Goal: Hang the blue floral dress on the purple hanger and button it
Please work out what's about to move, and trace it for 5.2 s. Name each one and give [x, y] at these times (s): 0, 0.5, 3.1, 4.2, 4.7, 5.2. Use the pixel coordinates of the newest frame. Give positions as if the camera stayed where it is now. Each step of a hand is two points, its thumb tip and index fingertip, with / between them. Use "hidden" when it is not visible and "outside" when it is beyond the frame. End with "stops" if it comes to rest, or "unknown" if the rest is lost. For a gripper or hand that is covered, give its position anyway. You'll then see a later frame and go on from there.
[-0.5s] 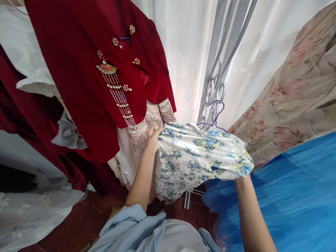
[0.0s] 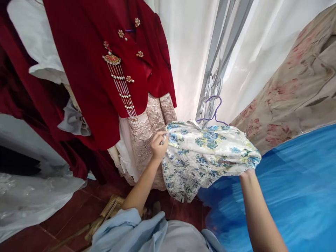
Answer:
blue floral dress: [205, 154] [204, 158] [183, 156] [202, 164] [190, 156] [193, 156]
purple wire hanger: [214, 120] [211, 123] [199, 119] stops
left hand: [170, 136]/[164, 145] [177, 147]/[176, 144] [170, 174]/[173, 178] [187, 196]/[186, 196] [188, 191]/[188, 191] unknown
right hand: [248, 145]/[236, 140] [245, 149]/[232, 147] [189, 172]/[190, 181] [187, 184]/[189, 194] [190, 183]/[189, 184] [193, 174]/[196, 183]

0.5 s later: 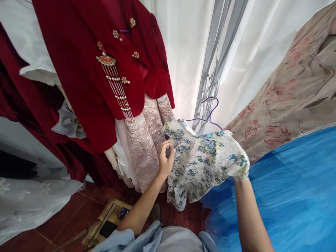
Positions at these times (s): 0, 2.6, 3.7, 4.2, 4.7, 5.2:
blue floral dress: [202, 160] [181, 157] [201, 165] [188, 157] [191, 158] [189, 162]
purple wire hanger: [208, 125] [195, 122] stops
left hand: [174, 149]/[173, 146] [168, 176]/[171, 180] [185, 199]/[184, 199] [187, 193]/[186, 193] unknown
right hand: [243, 151]/[230, 148] [187, 174]/[189, 183] [185, 187]/[187, 197] [189, 185]/[187, 186] [191, 176]/[194, 185] [194, 123]/[196, 128]

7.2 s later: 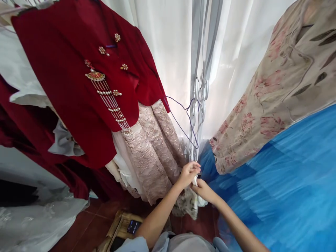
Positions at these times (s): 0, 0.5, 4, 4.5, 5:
blue floral dress: [189, 201] [210, 197] [188, 161] [191, 161] [197, 159]
left hand: [201, 170]/[201, 170] [180, 186]/[178, 186] unknown
right hand: [189, 186]/[190, 189] [225, 170]/[223, 172] [190, 187]/[190, 192] [191, 195]/[195, 203] [188, 198]/[188, 208]

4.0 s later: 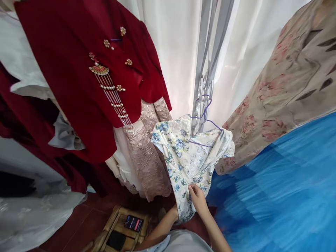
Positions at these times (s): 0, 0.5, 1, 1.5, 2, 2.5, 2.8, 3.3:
blue floral dress: [188, 160] [191, 160] [197, 158] [190, 160] [189, 167] [197, 150] [196, 152] [192, 181]
right hand: [189, 186]/[189, 190] [189, 193]/[193, 201] [187, 196]/[186, 205] [200, 122]/[199, 127] [203, 129]/[201, 139] [191, 157]/[193, 166] [187, 172]/[187, 179] [176, 172]/[179, 165]

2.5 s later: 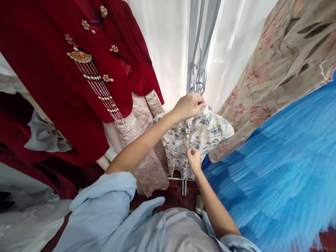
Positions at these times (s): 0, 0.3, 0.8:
blue floral dress: [193, 139] [192, 141] [190, 170]
left hand: [206, 107]/[204, 111] [178, 93]/[176, 100] [174, 131]/[176, 138]
right hand: [187, 147]/[189, 155] [184, 162]/[184, 169] [174, 162]/[176, 156]

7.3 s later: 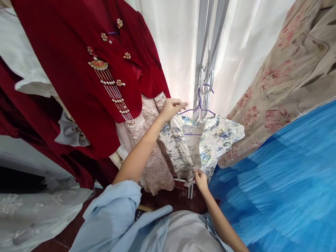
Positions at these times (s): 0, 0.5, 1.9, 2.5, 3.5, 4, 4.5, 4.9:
blue floral dress: [198, 146] [202, 160] [195, 143] [199, 150] [181, 161] [183, 156] [190, 149] [195, 151]
purple wire hanger: [198, 117] [198, 117] [198, 117] [198, 117] hidden hidden [205, 118] [205, 118]
left hand: [186, 102]/[182, 109] [187, 142]/[188, 151] [149, 121]/[152, 124] [175, 105]/[175, 103] unknown
right hand: [193, 169]/[193, 174] [180, 171]/[181, 163] [223, 121]/[224, 122] [227, 124]/[227, 129] [188, 168]/[187, 173] [194, 187]/[193, 190] [182, 181]/[181, 187] [192, 176]/[196, 180]

